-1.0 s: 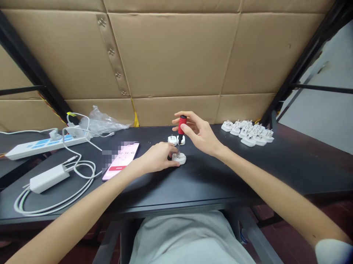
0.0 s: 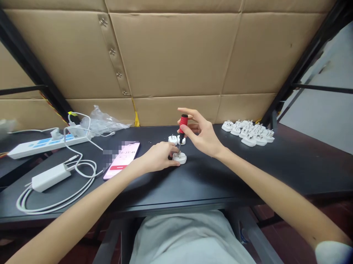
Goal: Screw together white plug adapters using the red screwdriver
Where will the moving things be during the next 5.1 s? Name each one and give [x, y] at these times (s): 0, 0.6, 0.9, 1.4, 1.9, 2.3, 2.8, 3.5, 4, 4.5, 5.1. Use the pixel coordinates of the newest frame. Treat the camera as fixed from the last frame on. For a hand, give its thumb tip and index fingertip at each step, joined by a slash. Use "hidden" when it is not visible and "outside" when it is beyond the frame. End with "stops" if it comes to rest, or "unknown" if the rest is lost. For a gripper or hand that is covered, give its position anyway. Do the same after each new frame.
left hand: [180, 164]/[179, 158] [180, 164]/[179, 159] [180, 164]/[178, 159] [180, 164]/[176, 155] [179, 162]/[177, 156] [179, 161]/[177, 156] [181, 161]/[178, 156] [182, 161]/[176, 155] [182, 161]/[178, 151] stops
right hand: [180, 127]/[177, 114] [184, 127]/[177, 115] [183, 129]/[180, 110] [183, 130]/[180, 111] [184, 131]/[181, 114] [186, 131]/[182, 115] [185, 130]/[182, 115] [189, 129]/[186, 114] [182, 133]/[179, 119] [183, 130]/[177, 114] [182, 130]/[184, 108]

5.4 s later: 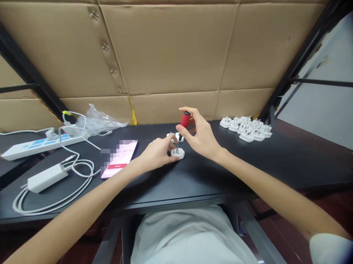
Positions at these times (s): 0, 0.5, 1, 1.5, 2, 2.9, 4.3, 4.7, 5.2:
red screwdriver: [184, 123] [183, 124] [185, 120] [195, 120] [184, 142] [186, 141] [184, 146] stops
right hand: [177, 128]/[178, 112] [176, 131]/[178, 110] [179, 126]/[183, 107] [188, 121]/[185, 112] [177, 147]/[179, 149] [182, 146]/[181, 149] [180, 149]/[181, 150] [183, 148]/[187, 149] [182, 150]/[178, 149]

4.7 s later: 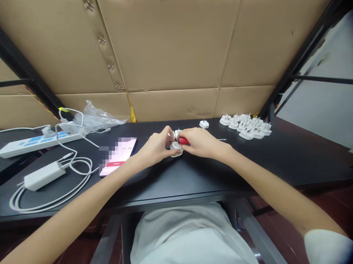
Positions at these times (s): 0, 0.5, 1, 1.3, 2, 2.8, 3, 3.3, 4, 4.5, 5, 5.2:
red screwdriver: [185, 142] [186, 143] [187, 141] [188, 138] [190, 135] [192, 132] [192, 132] [193, 129] [192, 131] [194, 130] [192, 131] [191, 132]
white plug body: [176, 147] [176, 146] [176, 145] [175, 141] [174, 135] [178, 134] [178, 133] [177, 132] [176, 133] [177, 134] stops
left hand: [182, 152]/[172, 141] [182, 152]/[174, 141] [181, 154]/[175, 140] [180, 150]/[174, 137] [177, 140]/[166, 134] [172, 151]/[171, 149] [176, 146]/[173, 145] [178, 137]/[171, 137] [179, 133]/[177, 131] [176, 137]/[178, 136] [175, 141]/[180, 139] [174, 141]/[179, 140]
right hand: [182, 146]/[187, 147] [182, 148]/[177, 146] [179, 149]/[176, 145] [178, 145]/[175, 142] [177, 138]/[177, 137] [181, 136]/[180, 136] [180, 134]/[179, 135] [180, 131]/[179, 134] [177, 135]/[177, 134] [180, 135]/[180, 135] [179, 135]/[182, 138] [178, 136]/[182, 139]

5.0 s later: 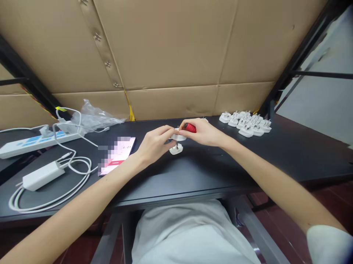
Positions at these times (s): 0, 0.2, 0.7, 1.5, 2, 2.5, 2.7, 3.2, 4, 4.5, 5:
red screwdriver: [191, 128] [190, 129] [189, 129] [197, 135] [195, 126] [188, 130] [188, 129] [189, 128] [185, 142] [191, 128] [188, 131]
small metal plug pin: [177, 146] [177, 146] [177, 146] [177, 146] [177, 146] [177, 146] [177, 146] [177, 146] [178, 144] [178, 133] [178, 133]
left hand: [174, 138]/[178, 137] [173, 139]/[178, 137] [174, 138]/[177, 137] [170, 137]/[174, 137] [172, 135]/[174, 134] [178, 132]/[173, 132] [179, 133]/[175, 132] [181, 135]/[176, 130] [177, 131]/[173, 132] [179, 133]/[176, 133] [182, 135]/[176, 134]
right hand: [177, 132]/[180, 135] [177, 133]/[180, 136] [180, 133]/[180, 135] [197, 139]/[199, 141] [186, 134]/[184, 127] [179, 138]/[179, 132] [179, 134]/[180, 131] [175, 134]/[178, 133] [180, 146]/[180, 147] [180, 132]/[181, 132] [177, 134]/[179, 134]

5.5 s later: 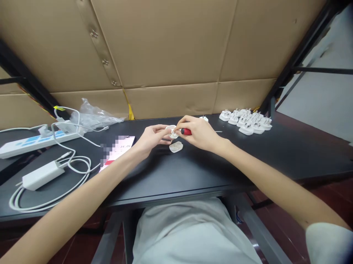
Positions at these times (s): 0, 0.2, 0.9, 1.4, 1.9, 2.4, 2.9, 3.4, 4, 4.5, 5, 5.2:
red screwdriver: [187, 132] [188, 130] [176, 138] [174, 135] [175, 135] [186, 121] [182, 127] [179, 131] [182, 124] [188, 120] stops
white plug body: [172, 131] [168, 129] [163, 127] [163, 128] [165, 129] [169, 133] [170, 134] [171, 135] [173, 135] [176, 132] stops
small metal plug pin: [174, 132] [171, 141] hidden hidden hidden hidden [172, 131] [171, 133] hidden hidden hidden hidden
left hand: [177, 130]/[173, 130] [172, 129]/[168, 126] [168, 130]/[165, 126] [167, 131]/[165, 126] [165, 133]/[166, 126] [169, 136]/[172, 129] [170, 136]/[170, 129] [172, 137]/[170, 131] [173, 137]/[168, 129] [181, 132]/[173, 125] [182, 142]/[174, 126] [182, 142]/[174, 127]
right hand: [179, 133]/[174, 133] [182, 130]/[174, 129] [173, 142]/[173, 145] [170, 142]/[173, 142] [174, 142]/[176, 141] [178, 127]/[175, 130] [178, 129]/[173, 130] [178, 133]/[173, 135] [174, 130]/[175, 129] [175, 131]/[179, 129] [178, 131]/[180, 130] [179, 130]/[180, 130]

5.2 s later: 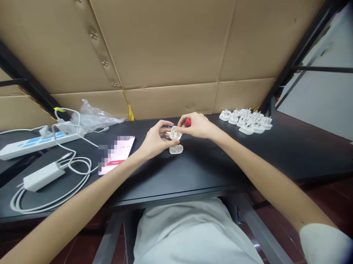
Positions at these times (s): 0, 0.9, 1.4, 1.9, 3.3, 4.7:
red screwdriver: [188, 122] [198, 113] [198, 113] [198, 112] [190, 103] [188, 105]
right hand: [178, 130]/[180, 130] [194, 90]/[194, 120] [194, 90]/[196, 120] [192, 92]/[195, 117] [189, 94]/[191, 84] [185, 100]/[189, 87]

